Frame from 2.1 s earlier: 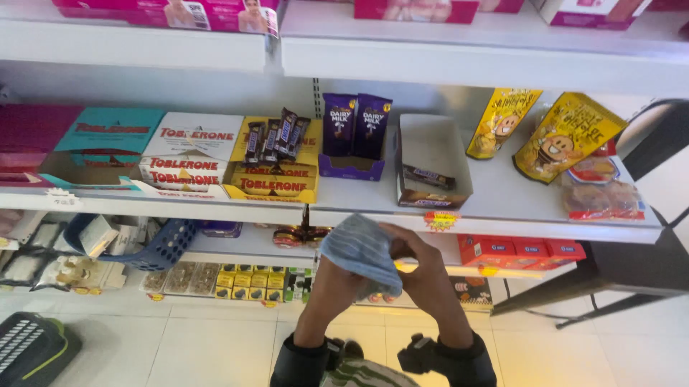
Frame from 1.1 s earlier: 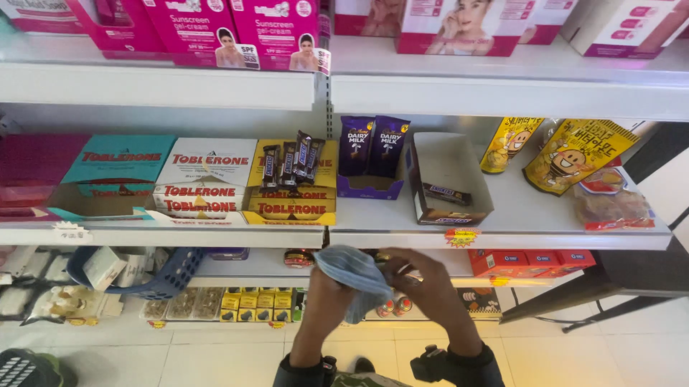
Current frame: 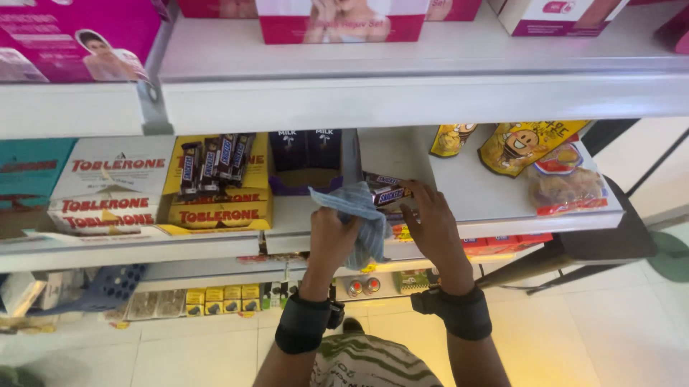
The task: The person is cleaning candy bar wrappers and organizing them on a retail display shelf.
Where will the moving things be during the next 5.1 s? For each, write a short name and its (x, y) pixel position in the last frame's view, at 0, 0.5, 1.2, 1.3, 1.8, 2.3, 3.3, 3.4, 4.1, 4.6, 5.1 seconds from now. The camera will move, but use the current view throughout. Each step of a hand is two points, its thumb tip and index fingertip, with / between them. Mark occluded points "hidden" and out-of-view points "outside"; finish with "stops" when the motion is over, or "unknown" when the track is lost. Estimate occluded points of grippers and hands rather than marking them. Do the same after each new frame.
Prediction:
blue striped cloth: (358, 218) (375, 200) (372, 227) (369, 227) (333, 234) (250, 245) (159, 226) (169, 224) (176, 222) (161, 255) (169, 280)
Snickers bar: (390, 196) (390, 200) (391, 205) (388, 202) (374, 187) stops
Snickers bar: (240, 156) (240, 156) (240, 156) (240, 156) (240, 156) (240, 156) (223, 159) (226, 163) (168, 215) (164, 229) (167, 229)
open Snickers display box: (394, 172) (394, 172) (394, 172) (394, 172) (385, 176) (364, 174) (377, 166) stops
left hand: (362, 212)/(360, 205) (386, 203)/(371, 200) (378, 225)/(372, 217) (375, 227)/(370, 218) (338, 229)/(334, 223) (256, 238)/(253, 222) (154, 230)/(160, 220) (161, 228)/(170, 225) (184, 248)/(185, 231) (165, 256)/(161, 230) (168, 269)/(172, 250)
right hand: (404, 209)/(402, 182) (403, 218)/(397, 189) (396, 232)/(380, 216) (390, 232)/(380, 214) (377, 228)/(377, 205) (337, 214)/(340, 191) (232, 180)/(241, 184) (242, 177)/(251, 176) (180, 224)/(173, 219) (174, 233)/(180, 216) (165, 243)/(180, 199)

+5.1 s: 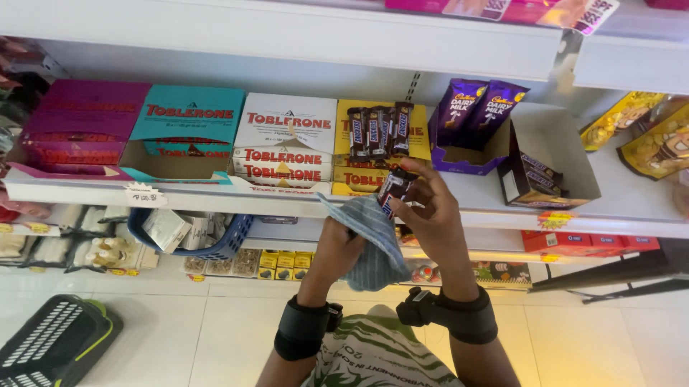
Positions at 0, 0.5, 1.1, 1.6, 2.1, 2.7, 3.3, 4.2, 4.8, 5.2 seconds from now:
blue striped cloth: (369, 239) (370, 215) (444, 208) (517, 199) (526, 194) (531, 183) (527, 183) (465, 202) (311, 204) (318, 192)
Snickers bar: (394, 190) (399, 200) (487, 207) (560, 180) (547, 193) hidden hidden (561, 174) (535, 162) (535, 162)
left hand: (369, 228)/(374, 211) (367, 214)/(368, 188) (457, 227)/(455, 208) (518, 187)/(513, 175) (528, 186)/(523, 177) (531, 184)/(528, 172) (528, 183)/(522, 174) (448, 194)/(451, 194) (328, 223)/(333, 211) (305, 205)/(314, 193)
right hand: (393, 203)/(404, 163) (399, 219)/(408, 170) (488, 225)/(498, 178) (576, 182)/(599, 169) (559, 190)/(561, 182) (530, 192)/(533, 168) (527, 197)/(523, 189) (550, 197)/(550, 180) (428, 166)/(426, 156) (393, 164)/(398, 140)

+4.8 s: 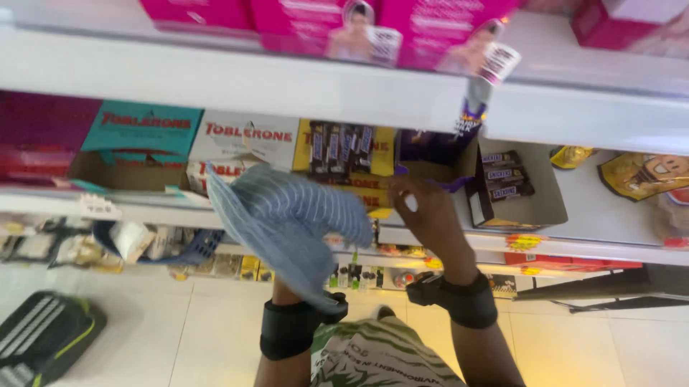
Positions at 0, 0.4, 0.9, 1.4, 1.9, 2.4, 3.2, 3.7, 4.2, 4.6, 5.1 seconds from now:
blue striped cloth: (282, 220) (295, 206) (290, 199) (276, 209) (298, 219) (328, 241) (289, 257) (270, 249) (293, 250) (318, 255) (400, 265)
Snickers bar: (364, 147) (364, 147) (364, 147) (368, 148) (393, 210) (365, 251) (345, 226) (336, 229) (341, 252) (367, 260) (401, 271)
left hand: (299, 241)/(306, 228) (279, 219)/(290, 206) (254, 193)/(274, 177) (244, 203)/(264, 192) (282, 219)/(300, 212) (343, 279)/(348, 244) (296, 261)/(294, 234) (274, 244)/(274, 227) (299, 260)/(299, 236) (331, 263)/(332, 246) (408, 276)/(411, 258)
right hand: (395, 196)/(393, 186) (366, 186)/(373, 161) (373, 179)/(382, 160) (371, 180)/(378, 167) (406, 214)/(413, 200) (359, 263)/(353, 243) (337, 242)/(343, 218) (338, 238)/(346, 221) (336, 259)/(339, 245) (360, 265)/(357, 249) (429, 282)/(432, 270)

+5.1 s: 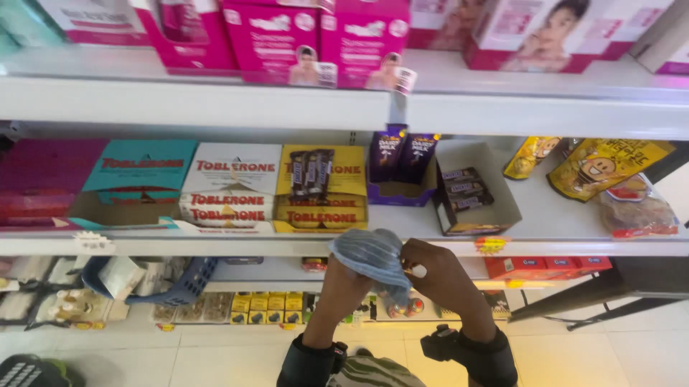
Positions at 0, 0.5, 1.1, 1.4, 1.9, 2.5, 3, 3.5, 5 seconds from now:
blue striped cloth: (374, 258) (367, 270) (417, 292) (415, 293) (405, 298) (354, 244) (317, 230) (321, 233) (423, 266)
Snickers bar: (378, 268) (409, 273) (447, 256) (448, 276) (441, 270) (397, 233) (343, 230) (344, 224) hidden
left hand: (382, 267)/(381, 250) (376, 282)/(367, 264) (417, 281)/(415, 277) (411, 276)/(410, 279) (399, 271)/(398, 279) (358, 265)/(348, 240) (310, 259)/(319, 231) (326, 249)/(322, 222) (429, 269)/(419, 255)
right hand: (403, 273)/(403, 261) (415, 279)/(418, 261) (465, 254)/(462, 244) (480, 272)/(489, 278) (479, 265)/(477, 269) (402, 242)/(416, 215) (347, 240)/(341, 217) (346, 239)/(348, 216) (445, 280)/(441, 258)

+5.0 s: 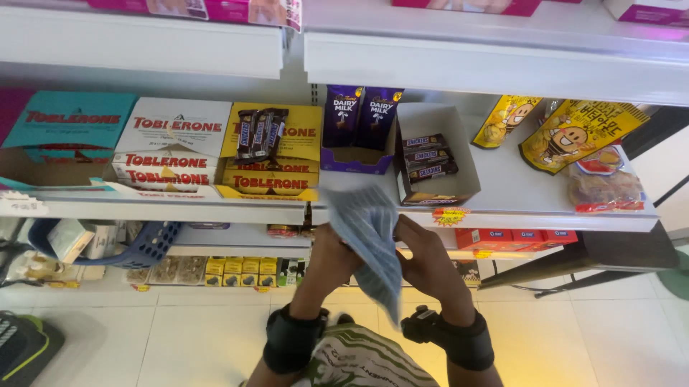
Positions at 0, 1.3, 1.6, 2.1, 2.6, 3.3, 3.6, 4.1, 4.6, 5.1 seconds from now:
blue striped cloth: (368, 239) (308, 228) (292, 223) (348, 221) (408, 180) (407, 175) (408, 177) stops
Snickers bar: (432, 171) (432, 171) (432, 171) (432, 171) (432, 171) (432, 171) (432, 171) (432, 171) (432, 171) (421, 151)
Snickers bar: hidden (350, 206) (342, 209) (391, 205) (406, 189) (423, 170) (430, 163) hidden hidden hidden
open Snickers display box: (435, 155) (435, 155) (435, 155) (435, 155) (435, 155) (435, 155) (436, 141) (439, 150) stops
left hand: (375, 242)/(366, 227) (319, 222)/(322, 198) (302, 211)/(302, 193) (335, 210)/(342, 191) (411, 177)/(409, 163) (402, 169)/(401, 156) (423, 196)/(416, 191) (426, 194)/(418, 180) stops
right hand: (384, 254)/(380, 232) (366, 196)/(374, 204) (363, 205)/(370, 204) (422, 202)/(423, 196) (451, 189)/(451, 175) (435, 185)/(442, 193) (427, 182)/(431, 181) (421, 189)/(424, 185) (421, 188)/(414, 177) (427, 183)/(417, 166)

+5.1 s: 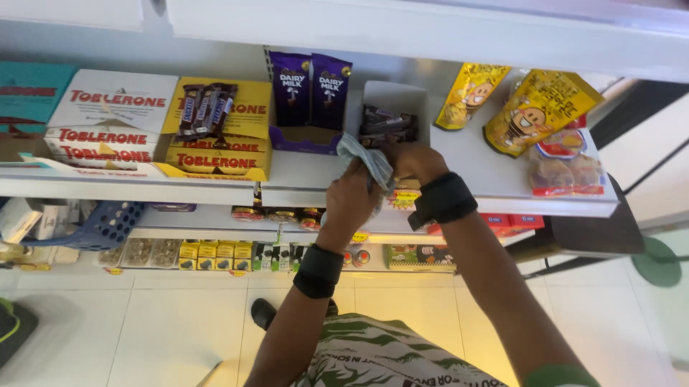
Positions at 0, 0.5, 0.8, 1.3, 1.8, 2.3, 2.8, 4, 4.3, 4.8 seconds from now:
blue striped cloth: (367, 162) (369, 164) (367, 164) (369, 164) (368, 165) (368, 167) (367, 168) (368, 142) (373, 111) (372, 92)
left hand: (381, 181)/(373, 163) (379, 183)/(373, 169) (379, 182)/(371, 166) (377, 185)/(370, 165) (379, 183)/(372, 165) (376, 187)/(367, 166) (377, 192)/(372, 170) (371, 119)/(371, 117) (375, 81)/(369, 77) (363, 72)/(366, 55)
right hand: (391, 172)/(382, 155) (392, 170)/(377, 144) (395, 148)/(376, 131) (404, 154)/(388, 145) (392, 169)/(395, 159) (392, 178)/(379, 165) (399, 196)/(385, 161) (402, 161)/(406, 145) (397, 166)/(402, 146) (379, 167)/(379, 170)

